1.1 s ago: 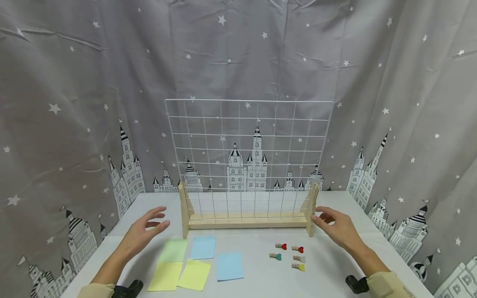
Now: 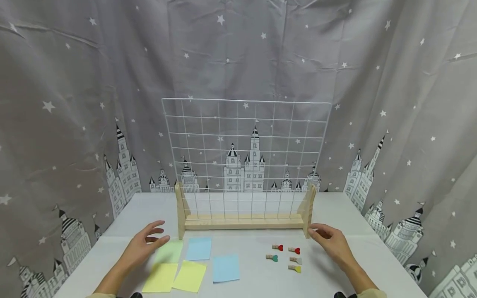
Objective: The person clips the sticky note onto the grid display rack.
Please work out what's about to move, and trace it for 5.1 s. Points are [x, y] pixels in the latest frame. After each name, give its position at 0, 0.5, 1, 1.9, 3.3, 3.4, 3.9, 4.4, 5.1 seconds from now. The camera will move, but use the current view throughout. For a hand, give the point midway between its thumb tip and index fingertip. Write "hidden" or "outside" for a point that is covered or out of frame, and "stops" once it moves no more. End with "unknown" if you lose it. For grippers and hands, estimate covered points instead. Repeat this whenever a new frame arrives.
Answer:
light green sticky note: [169, 252] [169, 252] [169, 252] [169, 252] [174, 249] [174, 249] [171, 251] [170, 248] [173, 237]
red heart wooden clip: [294, 250] [294, 250] [294, 250] [294, 250] [295, 248] [295, 247] [297, 238] [297, 236] [297, 231]
left hand: [159, 228] [159, 232] [160, 234] [157, 239] [157, 242] [157, 241] [156, 239] [155, 235] [156, 224]
right hand: [300, 227] [297, 237] [297, 240] [290, 244] [289, 247] [290, 246] [290, 239] [288, 234] [290, 226]

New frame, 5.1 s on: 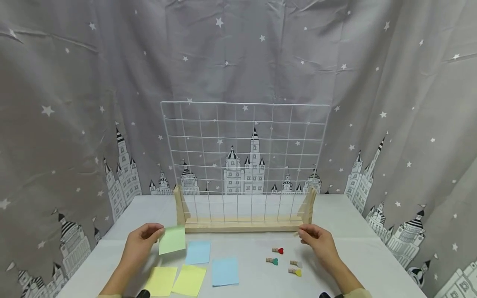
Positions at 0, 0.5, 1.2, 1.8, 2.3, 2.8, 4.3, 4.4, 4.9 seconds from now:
light green sticky note: [172, 240] [174, 235] [180, 220] [182, 208] [185, 198] [186, 188] [190, 173] stops
red heart wooden clip: [297, 233] [293, 222] [281, 213] [263, 197] [251, 186] [235, 178] [191, 151] stops
left hand: [156, 227] [159, 221] [161, 207] [162, 196] [165, 187] [166, 178] [171, 161] stops
right hand: [290, 229] [284, 219] [274, 209] [256, 194] [243, 183] [227, 174] [182, 148] stops

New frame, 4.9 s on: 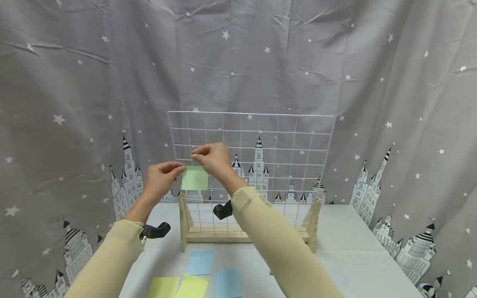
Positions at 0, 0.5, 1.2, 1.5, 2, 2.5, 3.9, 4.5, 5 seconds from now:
left hand: [177, 166] [177, 162] [177, 160] [178, 160] [177, 160] [177, 161] [176, 166] [175, 171] [170, 176]
right hand: [184, 155] [185, 155] [184, 153] [185, 154] [183, 153] [183, 153] [185, 154] [189, 157] [199, 161]

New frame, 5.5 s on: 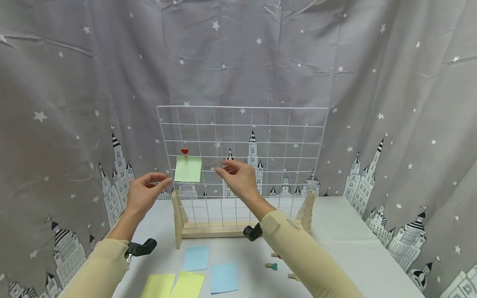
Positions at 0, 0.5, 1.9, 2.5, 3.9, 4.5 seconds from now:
left hand: [162, 179] [165, 187] [173, 207] [174, 216] [162, 244] [161, 254]
right hand: [210, 166] [217, 172] [241, 200] [254, 207] [278, 226] [283, 232]

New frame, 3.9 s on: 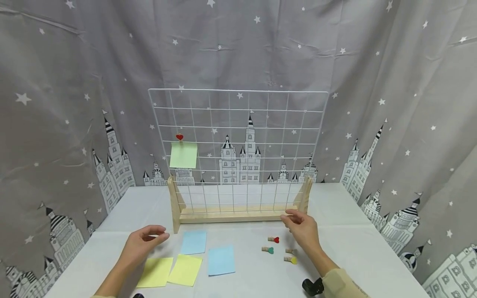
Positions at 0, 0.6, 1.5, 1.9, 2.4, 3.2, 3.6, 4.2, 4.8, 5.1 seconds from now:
yellow sticky note: [155, 272] [155, 272] [155, 272] [155, 272] [155, 272] [157, 271] [158, 267] [158, 266] [157, 263] [156, 259]
white heart wooden clip: [291, 252] [291, 252] [291, 252] [291, 252] [291, 252] [290, 251] [290, 249] [292, 242] [291, 239] [290, 237]
left hand: [159, 231] [158, 241] [149, 251] [148, 257] [145, 259] [145, 258] [144, 255] [142, 255] [139, 253] [138, 249]
right hand: [274, 213] [280, 219] [285, 232] [283, 238] [280, 246] [283, 251] [283, 249] [285, 242] [283, 238] [284, 235]

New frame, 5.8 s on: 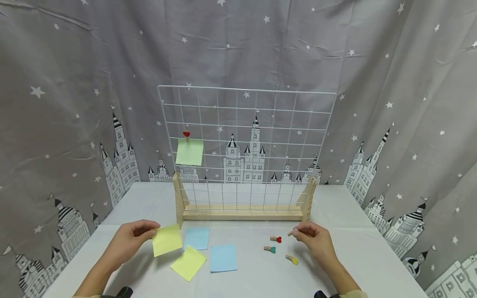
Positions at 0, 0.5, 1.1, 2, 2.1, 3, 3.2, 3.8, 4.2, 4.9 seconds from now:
yellow sticky note: [167, 240] [180, 229] [189, 222] [202, 212] [203, 210] [211, 192] [212, 190] [215, 182] [217, 178] [222, 176]
white heart wooden clip: [291, 233] [287, 225] [282, 218] [276, 200] [274, 199] [263, 185] [261, 184] [260, 174] [256, 168] [245, 162]
left hand: [151, 228] [164, 216] [172, 210] [185, 200] [185, 199] [193, 180] [194, 177] [196, 169] [198, 166] [204, 164]
right hand: [284, 229] [281, 220] [276, 214] [269, 197] [268, 196] [256, 182] [255, 180] [252, 170] [250, 164] [238, 157]

